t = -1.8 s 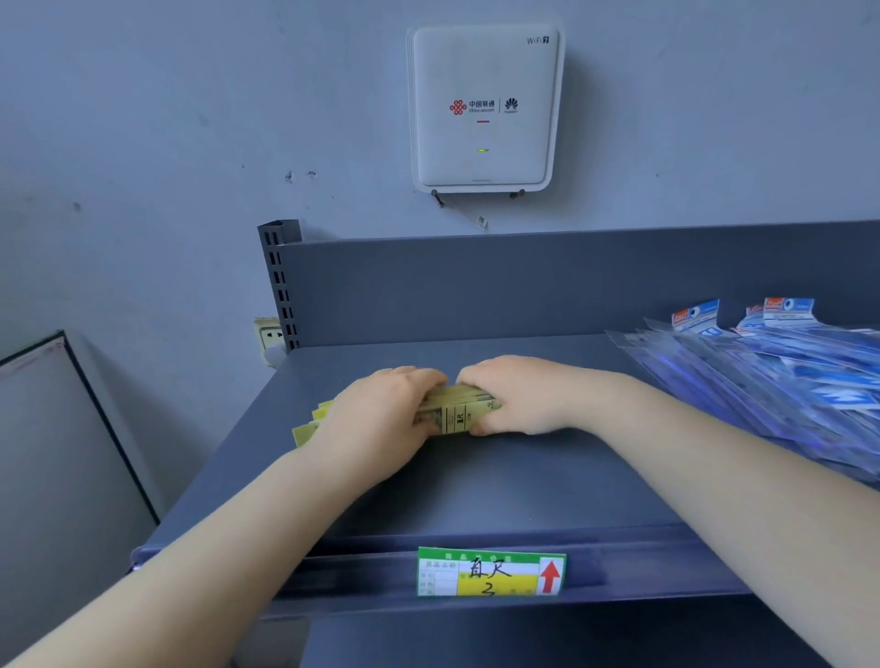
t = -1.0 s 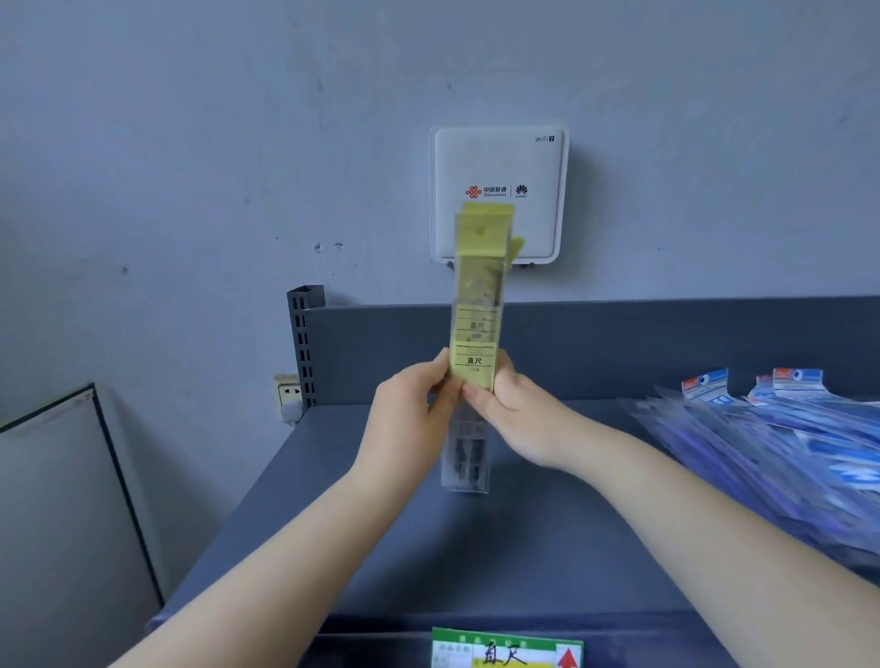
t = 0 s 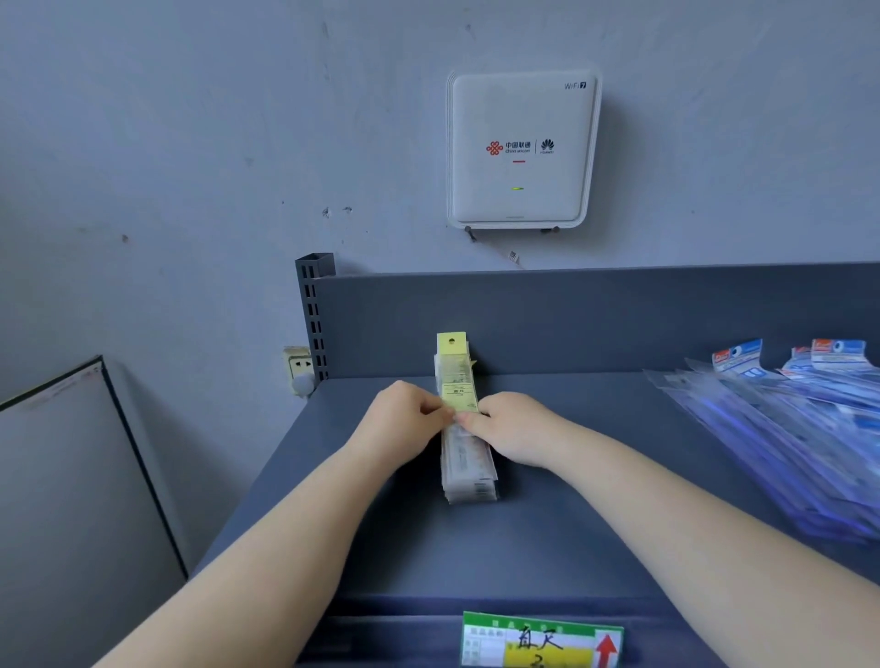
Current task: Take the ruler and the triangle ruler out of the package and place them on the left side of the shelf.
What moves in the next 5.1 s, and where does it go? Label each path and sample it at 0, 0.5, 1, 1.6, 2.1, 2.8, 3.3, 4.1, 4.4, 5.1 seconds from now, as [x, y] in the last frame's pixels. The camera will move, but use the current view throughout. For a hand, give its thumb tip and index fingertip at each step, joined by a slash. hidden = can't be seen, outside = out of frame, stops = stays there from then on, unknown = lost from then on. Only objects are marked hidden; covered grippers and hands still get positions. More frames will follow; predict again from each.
bundle of yellow-labeled packaged rulers: [462, 416] [486, 402] stops
bundle of purple rulers in clear sleeves: [777, 448] [777, 448] [777, 448] [759, 439] [738, 447] [736, 448] [732, 449] [735, 438] [718, 377] [727, 352]
left hand: [448, 405]/[449, 425] [512, 369]/[501, 341] [798, 446]/[757, 404] [835, 472]/[721, 409] [683, 398]/[647, 410] [683, 416]/[705, 442] [709, 446]/[712, 449] [733, 442]/[736, 431] [718, 397]/[706, 330] [727, 374]/[683, 280]
right hand: [455, 409]/[483, 432] [583, 367]/[579, 340] outside/[870, 417] [810, 484]/[818, 497] [813, 408]/[782, 406] [756, 440]/[733, 421] [722, 436]/[706, 427] [722, 431]/[708, 427] [699, 383]/[691, 348] [680, 401]/[784, 295]

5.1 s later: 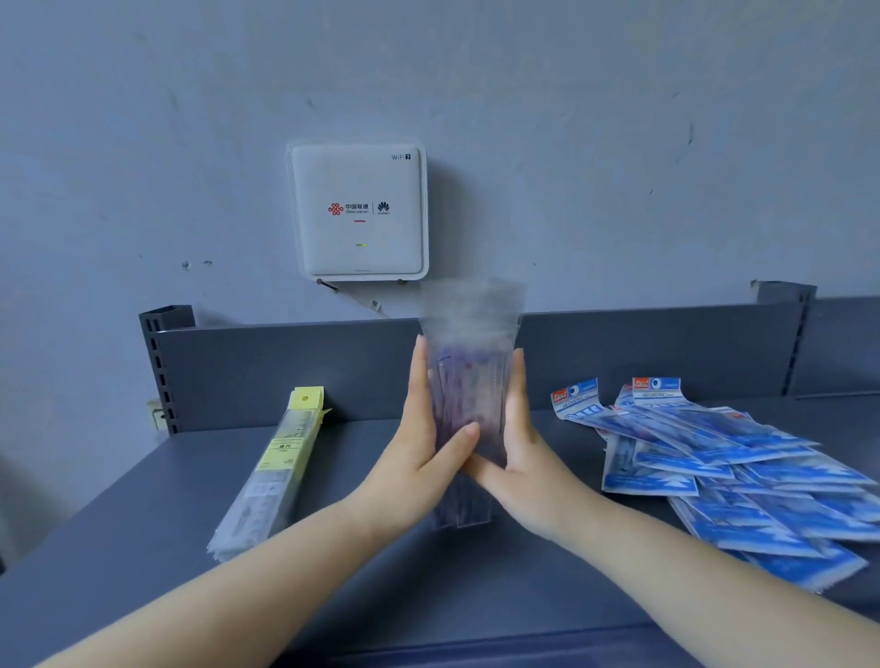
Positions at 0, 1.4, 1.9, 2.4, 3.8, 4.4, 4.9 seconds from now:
bundle of purple rulers in clear sleeves: [469, 399] [442, 485] [455, 486] [458, 489] [441, 497] [445, 493] [451, 493]
left hand: [478, 420]/[429, 335] [414, 514]/[432, 409] [432, 493]/[439, 436] [433, 496]/[440, 441] [447, 506]/[432, 415] [456, 517]/[436, 441] [459, 517]/[440, 443]
right hand: [448, 446]/[521, 347] [480, 500]/[446, 459] [489, 508]/[489, 394] [489, 506]/[495, 421] [464, 512]/[471, 444] [478, 507]/[463, 436] [523, 507]/[508, 429]

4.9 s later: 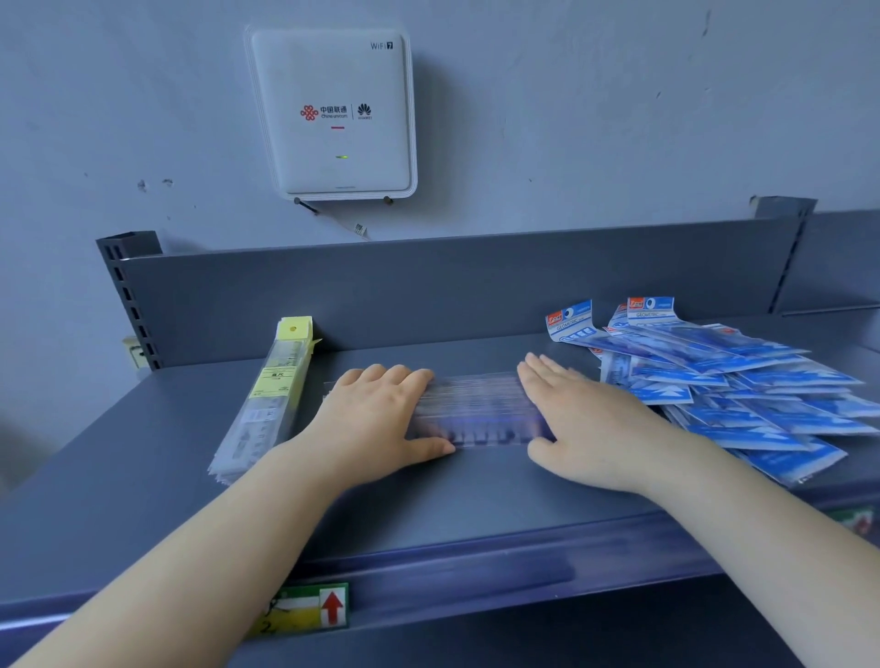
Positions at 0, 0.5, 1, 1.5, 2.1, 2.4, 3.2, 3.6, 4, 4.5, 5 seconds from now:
bundle of purple rulers in clear sleeves: [454, 409] [445, 413] [444, 412] [451, 417] [430, 307] [450, 327] [425, 381] [486, 371] stops
bundle of blue triangle ruler packets: [722, 383] [722, 383] [722, 383] [722, 383] [722, 383] [722, 383] [722, 383] [722, 383] [722, 383] [722, 383] [700, 389]
left hand: [462, 433]/[438, 365] [463, 412]/[430, 338] [442, 426]/[430, 355] [448, 430]/[452, 364] [414, 277]/[420, 261] [440, 348]/[436, 309] [403, 356]/[385, 399] [510, 327]/[498, 286] [670, 361]/[635, 336] [640, 341]/[615, 357] [638, 330]/[623, 344]
right hand: [525, 420]/[508, 348] [456, 432]/[455, 361] [460, 420]/[455, 365] [459, 446]/[462, 397] [424, 354]/[430, 316] [420, 380]/[422, 322] [425, 369]/[454, 404] [548, 327]/[543, 295] [784, 328]/[764, 315] [783, 336]/[776, 359] [725, 323]/[714, 328]

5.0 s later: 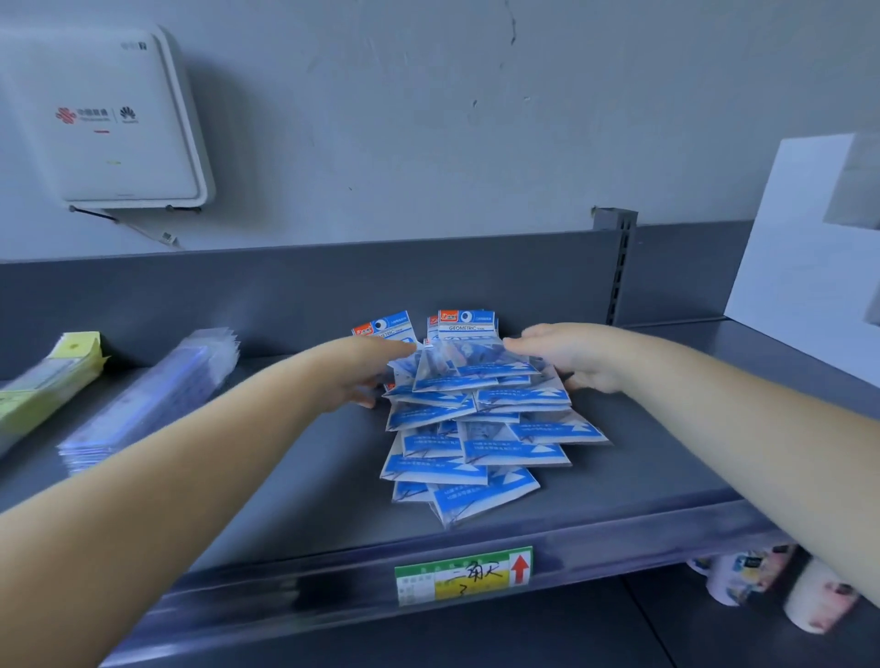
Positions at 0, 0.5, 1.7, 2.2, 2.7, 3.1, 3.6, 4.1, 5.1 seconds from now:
bundle of blue triangle ruler packets: [470, 410] [476, 410] [471, 407] [470, 373] [455, 274] [457, 271] [457, 286] [449, 286] [445, 328]
left hand: [412, 348]/[402, 362] [440, 403]/[440, 358] [424, 377]/[429, 386] [439, 383]/[441, 363] [430, 340]/[393, 221] [430, 363]/[429, 274] [434, 281]/[343, 201] [467, 306]/[357, 193] [456, 328]/[339, 227]
right hand: [497, 341]/[509, 344] [523, 369]/[518, 380] [490, 401]/[488, 394] [471, 376]/[467, 362] [460, 324]/[510, 211] [470, 349]/[516, 234] [461, 344]/[534, 231] [454, 336]/[517, 213] [446, 360]/[507, 242]

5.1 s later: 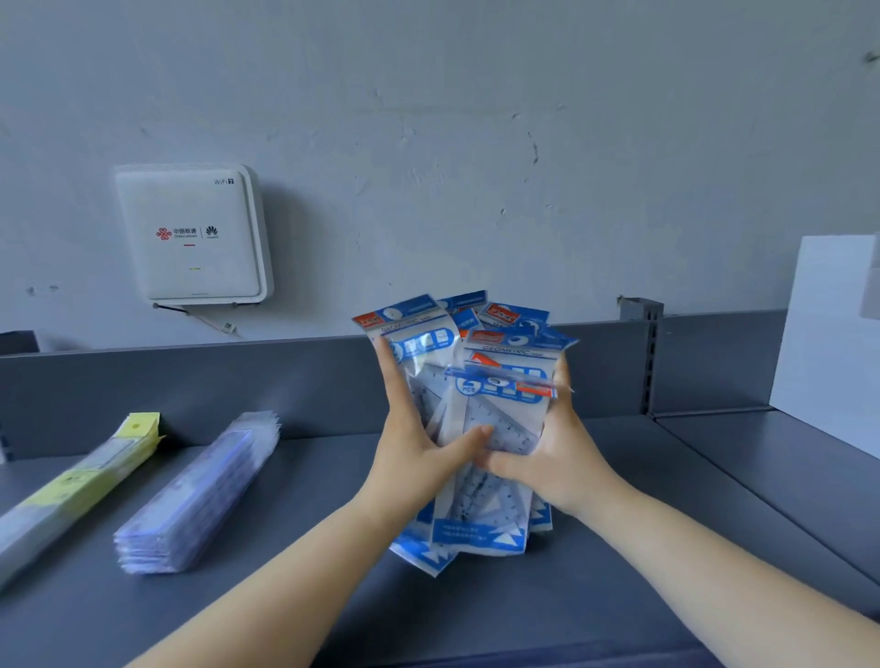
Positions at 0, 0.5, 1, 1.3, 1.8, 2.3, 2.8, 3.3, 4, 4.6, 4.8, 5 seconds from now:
bundle of blue triangle ruler packets: [474, 427] [465, 390] [460, 421] [462, 423] [446, 341] [467, 424] [460, 431] [470, 433] [464, 390] [469, 431] [474, 432] [476, 429]
single blue triangle ruler packet: hidden hidden hidden hidden hidden [434, 382] [427, 391] [435, 394] [428, 365] [437, 399] [436, 401] [427, 403]
left hand: [486, 427]/[379, 332] [463, 353]/[357, 297] [474, 412]/[364, 329] [473, 431]/[374, 331] [467, 345]/[353, 279] [472, 430]/[394, 327] [454, 448]/[413, 354] [459, 444]/[425, 358] [476, 413]/[427, 333] [474, 444]/[446, 378] [475, 429]/[453, 374] [409, 362]/[432, 348]
right hand: [476, 458]/[534, 342] [452, 426]/[503, 340] [456, 460]/[494, 372] [461, 472]/[493, 373] [449, 382]/[490, 305] [458, 472]/[534, 351] [522, 386]/[499, 381] [545, 384]/[506, 374] [467, 440]/[467, 370] [464, 487]/[481, 371] [464, 475]/[470, 396] [468, 468]/[466, 416]

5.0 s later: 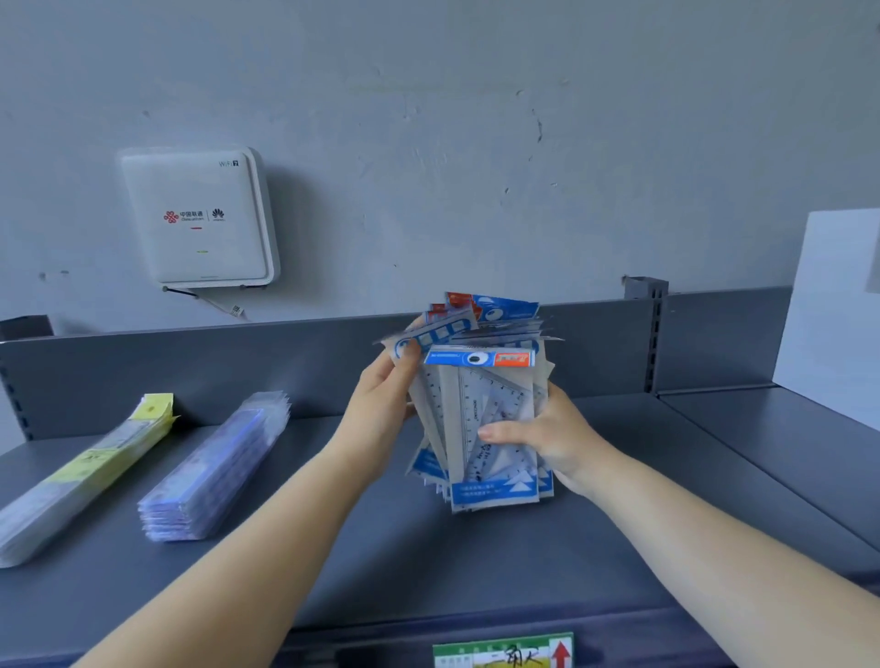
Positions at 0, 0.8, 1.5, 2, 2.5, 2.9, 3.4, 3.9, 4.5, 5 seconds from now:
bundle of blue triangle ruler packets: [483, 404] [492, 408] [491, 406] [494, 405] [494, 404] [506, 405] [492, 434] [491, 430] [482, 421] [480, 442]
single blue triangle ruler packet: [435, 379] [436, 371] [424, 370] [410, 351] [349, 307] [465, 417] [466, 424] [472, 443] [466, 438] [484, 460]
left hand: [417, 338]/[439, 325] [413, 309]/[444, 321] [381, 304]/[418, 305] [359, 279]/[405, 276] [289, 234]/[340, 229] [419, 333]/[459, 334] [427, 350]/[459, 355] [500, 371]/[441, 328] [496, 380]/[444, 333] [470, 484]/[446, 370]
right hand: [475, 441]/[472, 392] [490, 435]/[475, 387] [486, 434]/[474, 381] [496, 430]/[478, 382] [490, 424]/[480, 380] [490, 413]/[474, 377] [512, 372]/[501, 361] [525, 364]/[501, 367] [476, 453]/[494, 359] [496, 487]/[481, 379]

